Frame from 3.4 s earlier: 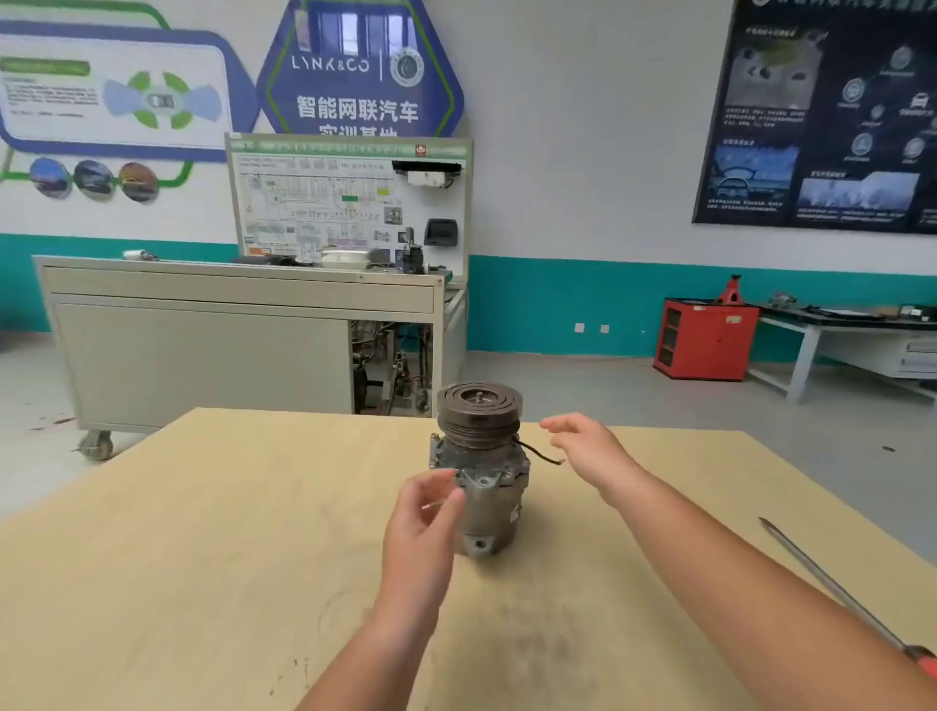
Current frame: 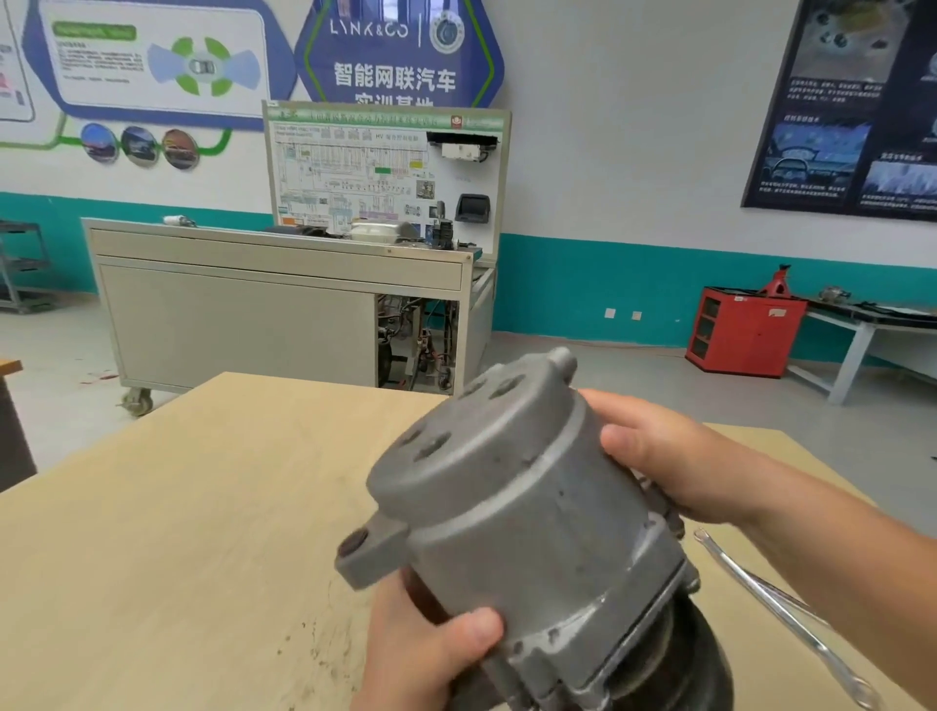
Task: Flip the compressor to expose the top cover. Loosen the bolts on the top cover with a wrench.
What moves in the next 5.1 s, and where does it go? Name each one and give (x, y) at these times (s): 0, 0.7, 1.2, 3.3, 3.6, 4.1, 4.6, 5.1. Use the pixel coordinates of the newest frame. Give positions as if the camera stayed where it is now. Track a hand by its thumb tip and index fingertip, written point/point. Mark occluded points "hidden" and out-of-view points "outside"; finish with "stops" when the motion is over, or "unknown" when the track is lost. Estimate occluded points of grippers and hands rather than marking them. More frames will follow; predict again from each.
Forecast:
grey metal compressor: hidden (510, 536) (514, 546) (528, 541) (528, 541) (524, 551) stops
offset ring wrench: (783, 616) (783, 616) (783, 616) (742, 529) (709, 542) (742, 563) (719, 545) (734, 533)

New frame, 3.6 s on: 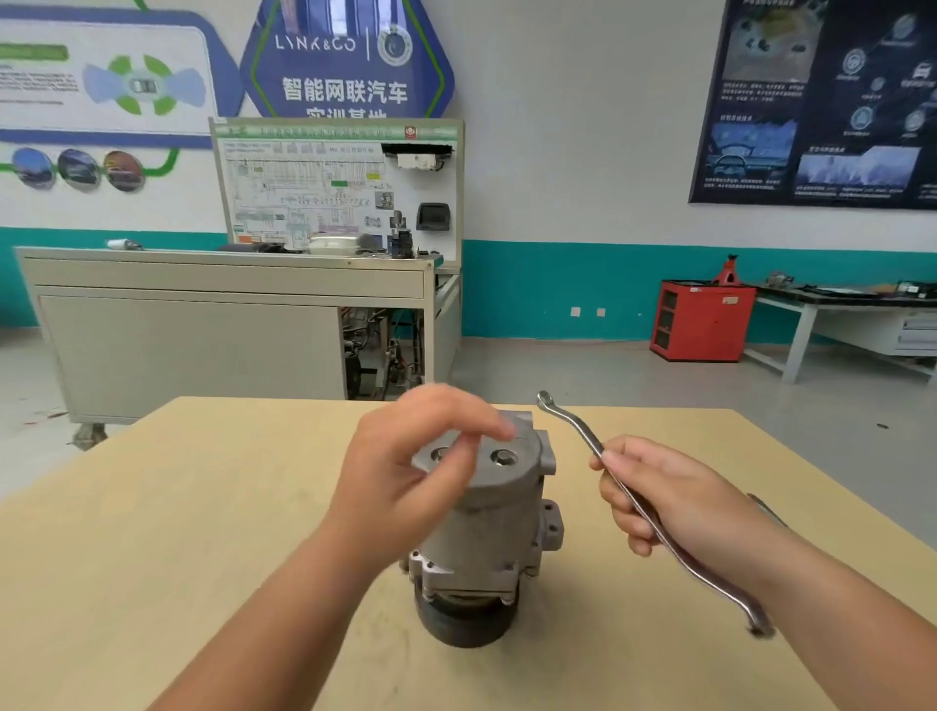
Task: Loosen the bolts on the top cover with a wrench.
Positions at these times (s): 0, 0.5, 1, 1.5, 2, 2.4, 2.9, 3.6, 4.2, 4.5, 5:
offset ring wrench: (647, 513) (673, 527) (652, 513) (665, 501) (657, 506) (665, 510) (665, 476) (579, 512) (616, 437) (638, 433) (567, 522)
left hand: (485, 433)/(520, 431) (546, 474)/(525, 406) (546, 463)/(524, 406) (546, 482)/(529, 409) (536, 484)/(529, 408) (540, 487)/(534, 414) (522, 495)/(531, 419) (536, 471)/(504, 402) (536, 481)/(513, 405) (540, 479)/(511, 407) (528, 471)/(482, 395)
right hand: (597, 454)/(583, 475) (578, 451)/(579, 492) (543, 447)/(555, 500) (541, 447)/(577, 493) (538, 471)/(585, 494) (546, 479)/(587, 492) (554, 438)/(582, 474) (516, 452)/(517, 484) (548, 438)/(585, 474) (568, 408)/(578, 441) (512, 446)/(509, 478)

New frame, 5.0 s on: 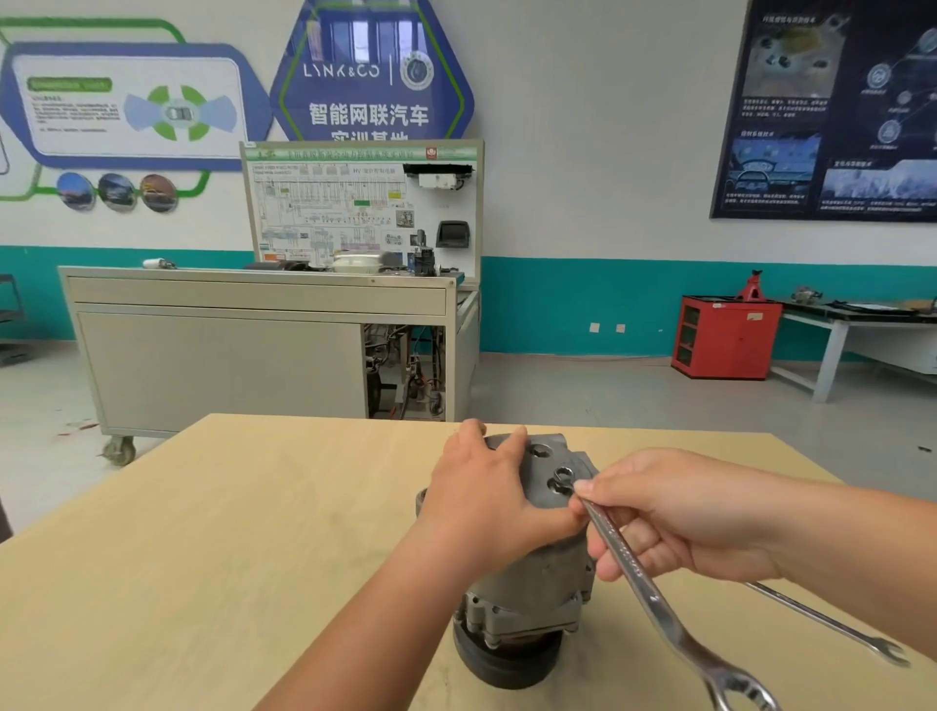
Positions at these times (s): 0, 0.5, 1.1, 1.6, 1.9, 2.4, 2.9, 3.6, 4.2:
offset ring wrench: (630, 564) (689, 562) (725, 514) (608, 585) (655, 579) (690, 469) (623, 561) (649, 441) (614, 559)
left hand: (582, 507)/(523, 421) (586, 523)/(522, 438) (564, 544)/(525, 437) (561, 549)/(528, 444) (552, 543)/(531, 447) (563, 529)/(532, 453) (575, 529)/(533, 456) stops
right hand: (563, 479)/(561, 513) (584, 488)/(603, 537) (624, 477)/(634, 509) (566, 503)/(562, 532) (572, 498)/(578, 534) (612, 420)/(623, 454) (561, 485)/(560, 521) (608, 439)/(617, 463) (563, 485)/(563, 520)

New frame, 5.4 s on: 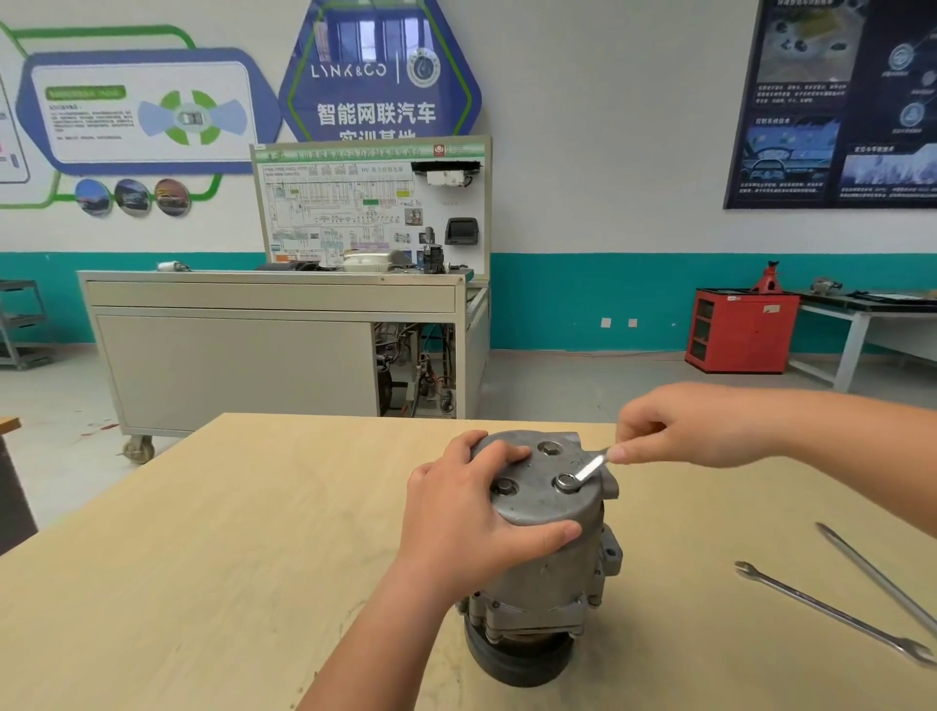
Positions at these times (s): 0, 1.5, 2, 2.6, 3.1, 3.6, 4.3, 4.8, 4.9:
offset ring wrench: (637, 440) (633, 427) (617, 555) (725, 497) (692, 447) (599, 583) (669, 416) (627, 564) (643, 575)
right hand: (597, 457)/(624, 466) (592, 445)/(596, 464) (581, 495)/(587, 529) (611, 473)/(628, 501) (641, 397)/(647, 428) (557, 492)/(557, 530) (625, 400)/(615, 421) (575, 484)/(571, 517) (582, 483)/(575, 519)

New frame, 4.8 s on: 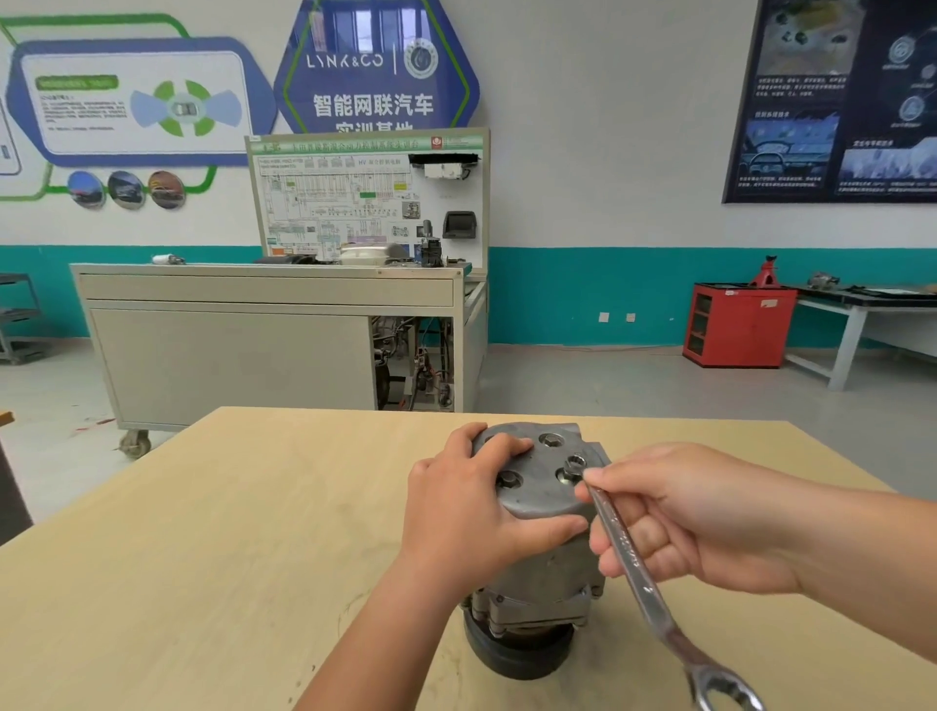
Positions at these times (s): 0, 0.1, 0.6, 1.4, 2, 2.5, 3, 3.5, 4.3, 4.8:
grey metal compressor: (534, 566) (535, 565) (537, 566) (535, 564) (535, 567) (535, 566) (511, 569) (537, 552) (539, 564) (533, 563)
offset ring wrench: (630, 557) (647, 568) (695, 571) (717, 518) (670, 398) (618, 573) (564, 575) (517, 558) (741, 544) (780, 457)
left hand: (583, 525)/(536, 439) (584, 525)/(537, 438) (584, 529)/(539, 440) (584, 527)/(537, 439) (581, 527)/(537, 441) (581, 523)/(540, 440) (557, 508)/(539, 440) (531, 484)/(537, 433) (582, 524)/(541, 444) (573, 524)/(538, 447)
right hand: (577, 476)/(573, 510) (584, 475)/(577, 511) (587, 480)/(606, 518) (593, 464)/(600, 521) (648, 403)/(647, 424) (579, 509)/(563, 535) (537, 504)/(514, 497) (524, 481)/(503, 524) (642, 504)/(665, 524) (676, 379)/(671, 405)

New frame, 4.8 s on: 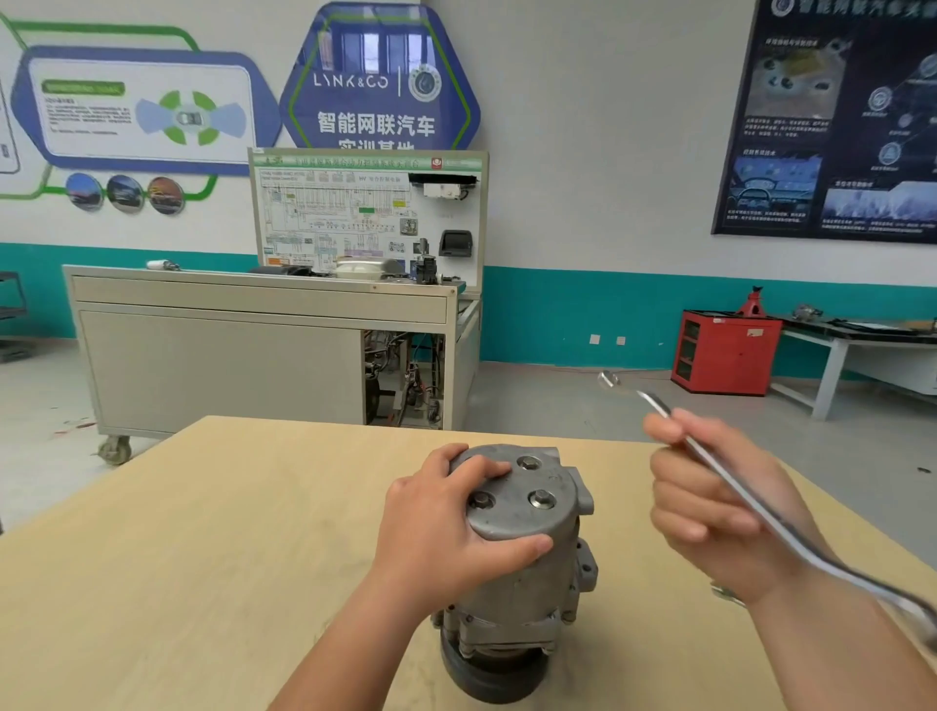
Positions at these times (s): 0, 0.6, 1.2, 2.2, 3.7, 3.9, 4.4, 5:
offset ring wrench: (739, 488) (545, 589) (667, 593) (628, 581) (688, 501) (708, 475) (594, 598) (684, 553)
right hand: (647, 410)/(642, 435) (526, 508)/(511, 539) (575, 555)/(605, 582) (568, 514)/(572, 536) (609, 484)/(626, 517) (620, 445)/(633, 479) (549, 502)/(548, 550) (571, 498)/(605, 544)

